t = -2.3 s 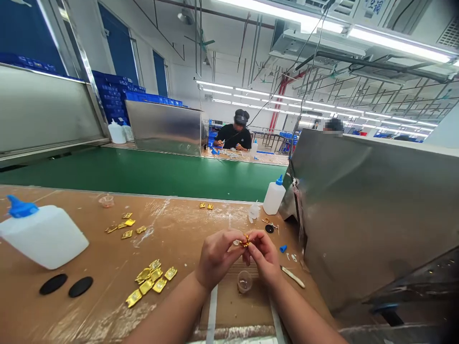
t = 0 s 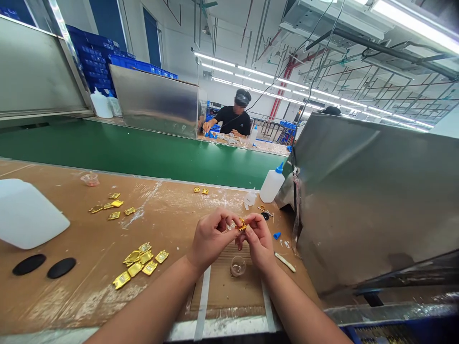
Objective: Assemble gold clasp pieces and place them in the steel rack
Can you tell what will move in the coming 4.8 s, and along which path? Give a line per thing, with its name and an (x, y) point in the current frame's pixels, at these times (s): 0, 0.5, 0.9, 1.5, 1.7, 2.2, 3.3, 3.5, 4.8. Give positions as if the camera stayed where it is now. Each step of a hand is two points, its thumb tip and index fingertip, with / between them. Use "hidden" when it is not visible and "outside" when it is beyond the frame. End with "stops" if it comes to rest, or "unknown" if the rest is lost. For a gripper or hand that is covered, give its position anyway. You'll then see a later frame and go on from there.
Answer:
gold clasp assembly: (242, 226) (217, 249) (216, 259) (234, 257) (243, 236) (242, 229) (182, 190) (191, 189) (192, 190)
left hand: (237, 228)/(229, 228) (225, 268)/(207, 231) (227, 282)/(210, 236) (248, 269)/(225, 242) (245, 240)/(237, 239) (239, 233)/(242, 226) (185, 191)/(182, 195) (192, 193)/(188, 195) (231, 208)/(225, 205)
right hand: (248, 228)/(246, 222) (263, 218)/(255, 214) (262, 220)/(254, 215) (260, 221)/(253, 219) (259, 228)/(245, 230) (252, 231)/(239, 233) (255, 221)/(247, 220) (254, 220)/(246, 219) (237, 224)/(242, 231)

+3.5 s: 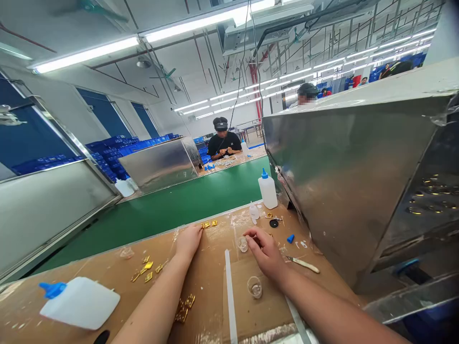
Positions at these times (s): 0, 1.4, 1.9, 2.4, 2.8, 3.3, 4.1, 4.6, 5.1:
gold rectangular clasp plate: hidden hidden hidden (224, 232) (219, 236) (226, 240) (225, 238) (230, 240) (234, 243)
left hand: (202, 230)/(201, 233) (228, 234)/(227, 231) unknown
right hand: (248, 238)/(244, 239) (244, 245)/(252, 249) unknown

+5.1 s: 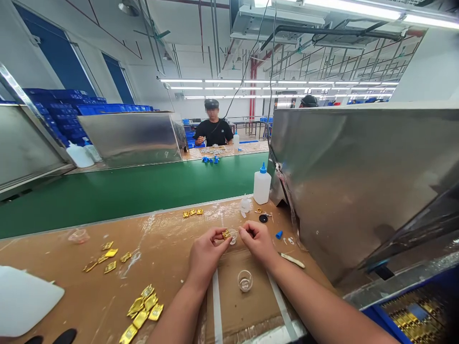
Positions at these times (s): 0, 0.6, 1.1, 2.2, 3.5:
left hand: (231, 237)/(228, 232) (230, 237)/(225, 230) (225, 232)/(220, 226) (230, 237)/(225, 231) (230, 238)/(225, 234)

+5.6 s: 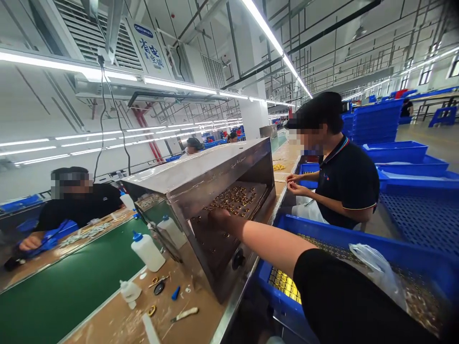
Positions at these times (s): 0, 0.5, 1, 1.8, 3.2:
small gold clasp piece: hidden hidden outside outside (99, 339)
right hand: (204, 229)/(211, 224) (224, 236)/(228, 242) outside outside (94, 341)/(110, 341)

